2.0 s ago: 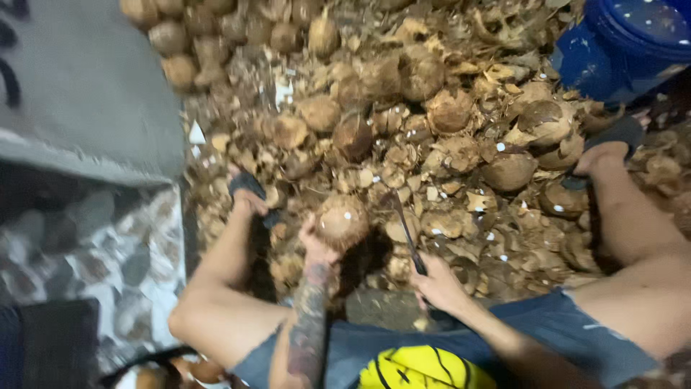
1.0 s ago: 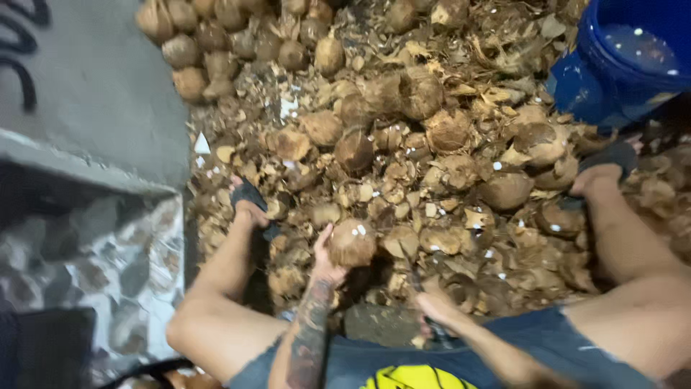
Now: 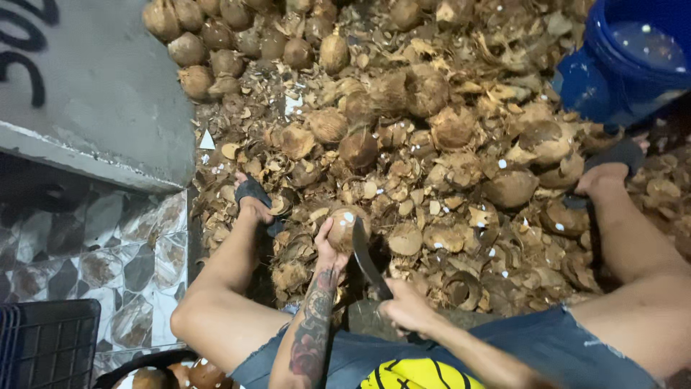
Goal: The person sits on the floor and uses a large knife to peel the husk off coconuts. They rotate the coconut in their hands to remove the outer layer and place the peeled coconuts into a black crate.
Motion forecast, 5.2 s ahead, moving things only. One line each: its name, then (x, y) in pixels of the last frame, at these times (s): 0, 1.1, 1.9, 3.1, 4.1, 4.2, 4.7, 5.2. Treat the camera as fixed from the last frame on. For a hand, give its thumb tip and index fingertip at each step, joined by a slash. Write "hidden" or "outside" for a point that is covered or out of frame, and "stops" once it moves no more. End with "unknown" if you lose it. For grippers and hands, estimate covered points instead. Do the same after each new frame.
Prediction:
large curved knife: (369, 265) (437, 227) (385, 262) (513, 294) (414, 247) (427, 239) (390, 265) (406, 248)
brown coconut with white spots: (347, 230) (347, 233) (354, 240) (356, 246) (355, 237) (358, 239) (355, 237) (352, 231)
left hand: (331, 221)/(347, 216) (331, 220)/(349, 216) (341, 223)/(358, 227) (343, 230)/(360, 228) (335, 223)/(350, 221) (343, 225)/(358, 226) (341, 225)/(356, 223) (332, 222)/(350, 217)
right hand: (382, 318)/(377, 293) (416, 308)/(426, 302) (410, 305)/(411, 301) (429, 329)/(442, 345) (418, 298)/(420, 299) (421, 302)/(421, 303) (407, 326)/(411, 325) (417, 297)/(424, 296)

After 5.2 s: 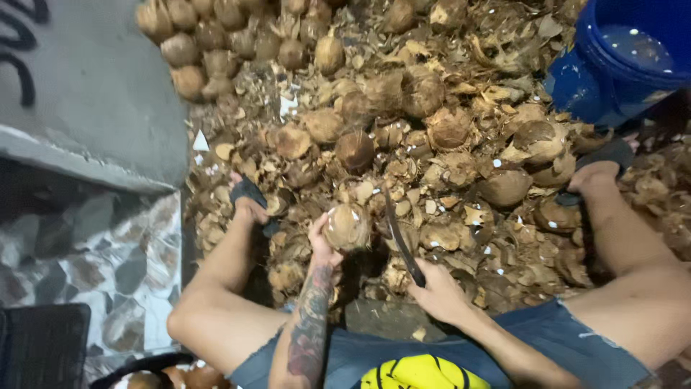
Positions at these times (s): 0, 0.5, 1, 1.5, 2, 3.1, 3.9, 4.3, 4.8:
large curved knife: (402, 243) (402, 262) (379, 259) (435, 313) (447, 265) (410, 273) (404, 245) (411, 271) (388, 265)
right hand: (413, 291)/(420, 290) (417, 303)/(410, 273) (405, 302)/(394, 299) (419, 332)/(417, 309) (420, 314)/(432, 314) (415, 299)/(406, 280) (416, 292)/(416, 294) (419, 301)/(413, 295) (402, 303)/(399, 293)

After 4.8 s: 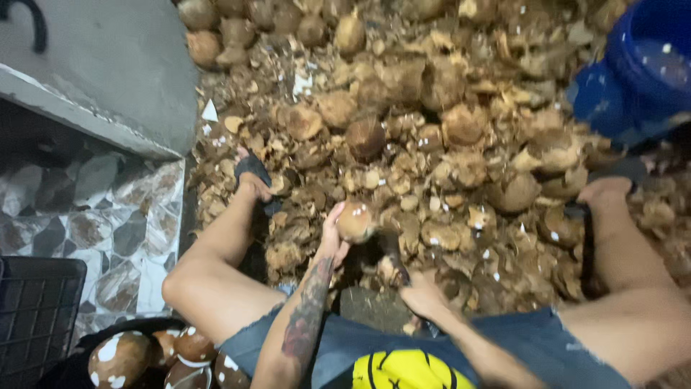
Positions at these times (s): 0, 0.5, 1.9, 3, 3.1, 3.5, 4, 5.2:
large curved knife: (394, 257) (390, 249) (413, 246) (399, 258) (399, 235) (498, 300) (429, 233) (404, 294)
brown coconut with white spots: (355, 221) (359, 223) (356, 222) (361, 231) (365, 227) (356, 228) (352, 224) (363, 235)
left hand: (344, 204)/(353, 204) (350, 210)/(359, 211) (333, 209)/(361, 199) (350, 214)/(367, 209) (350, 211)/(368, 209) (347, 216)/(359, 216) (337, 209)/(352, 207) (353, 219)/(364, 223)
right hand: (405, 296)/(402, 285) (410, 294)/(410, 288) (422, 289)/(419, 289) (414, 297)/(410, 298) (408, 286)/(410, 285) (419, 324)/(429, 314) (412, 285)/(415, 289) (398, 313)/(421, 303)

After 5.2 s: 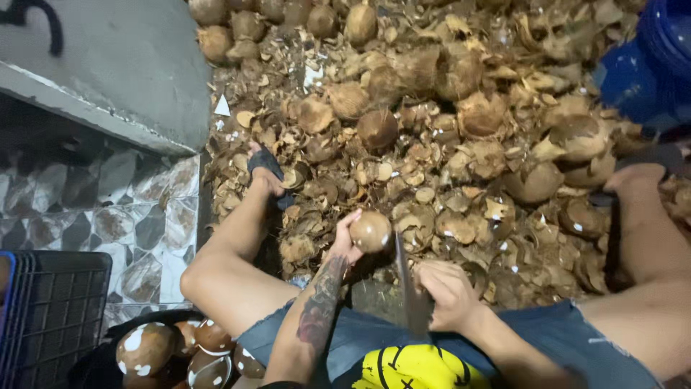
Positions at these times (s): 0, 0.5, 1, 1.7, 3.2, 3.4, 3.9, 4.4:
large curved knife: (410, 292) (400, 252) (416, 235) (428, 215) hidden hidden hidden (438, 222)
brown coconut with white spots: (369, 231) (369, 234) (368, 230) (365, 222) (162, 357) (163, 338) (171, 338) (171, 338)
left hand: (359, 215)/(371, 218) (360, 214)/(374, 218) (353, 209)/(378, 212) (352, 204)/(365, 206) outside/(167, 350) outside/(174, 352) (78, 355)/(128, 324) (271, 131)/(280, 132)
right hand: (403, 311)/(427, 301) (409, 302)/(409, 288) (421, 283)/(426, 288) (426, 257)/(438, 255) (181, 352)/(161, 327) (195, 342)/(176, 324) (213, 249)/(186, 239) (464, 187)/(451, 180)

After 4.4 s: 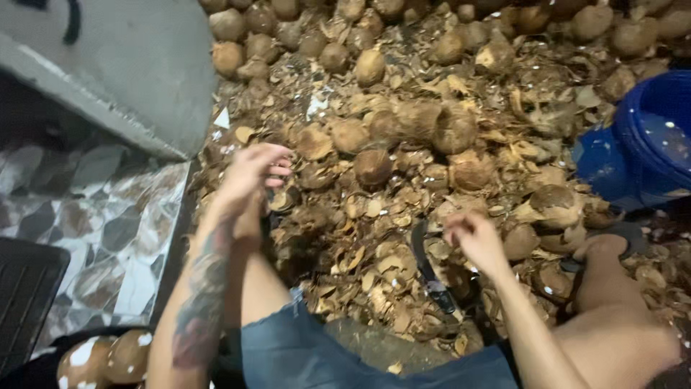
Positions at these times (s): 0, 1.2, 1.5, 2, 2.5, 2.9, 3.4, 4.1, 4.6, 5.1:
large curved knife: (425, 265) (421, 249) (421, 267) (415, 341) (410, 285) (384, 297) (385, 297) (415, 305) (436, 281) (410, 303)
reddish-brown fibrous coconut: (373, 168) (356, 202) (349, 251) (350, 257) (353, 258) (351, 258) (352, 252) (355, 255) (355, 255) (349, 254)
left hand: (280, 155)/(288, 157) (320, 199)/(360, 191) (331, 229)/(356, 235) (333, 235)/(358, 244) (338, 239)/(358, 245) (337, 238)/(353, 238) (341, 238)/(359, 242) (335, 237)/(355, 236) (333, 242)/(362, 239) (325, 235)/(348, 238)
right hand: (454, 235)/(443, 226) (496, 263)/(482, 263) (411, 317)/(411, 308) (407, 336)/(402, 342) (402, 371)/(406, 368) (393, 343)/(393, 349) (398, 347)/(398, 347) (409, 339)/(407, 345) (416, 360)/(419, 367) (408, 347)/(404, 336)

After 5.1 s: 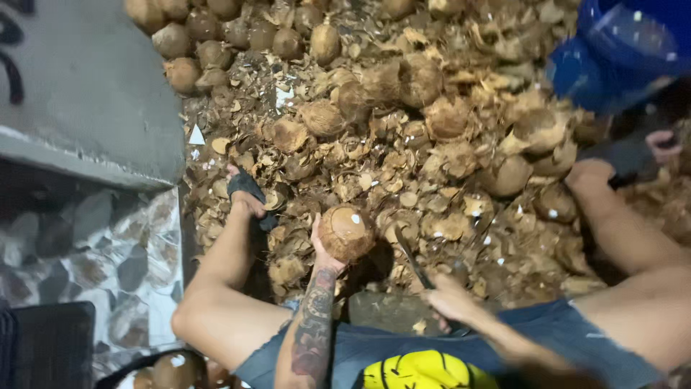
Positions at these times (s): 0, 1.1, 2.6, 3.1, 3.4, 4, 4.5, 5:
large curved knife: (415, 265) (408, 268) (493, 329) (392, 275) (420, 261) (404, 232) (393, 244) (402, 269)
right hand: (420, 305)/(415, 296) (411, 304)/(413, 310) (409, 301)/(411, 306) (405, 325)/(410, 324) (430, 329)/(429, 332) (405, 286)/(410, 291) (407, 292)/(410, 293) (411, 300)/(421, 310)

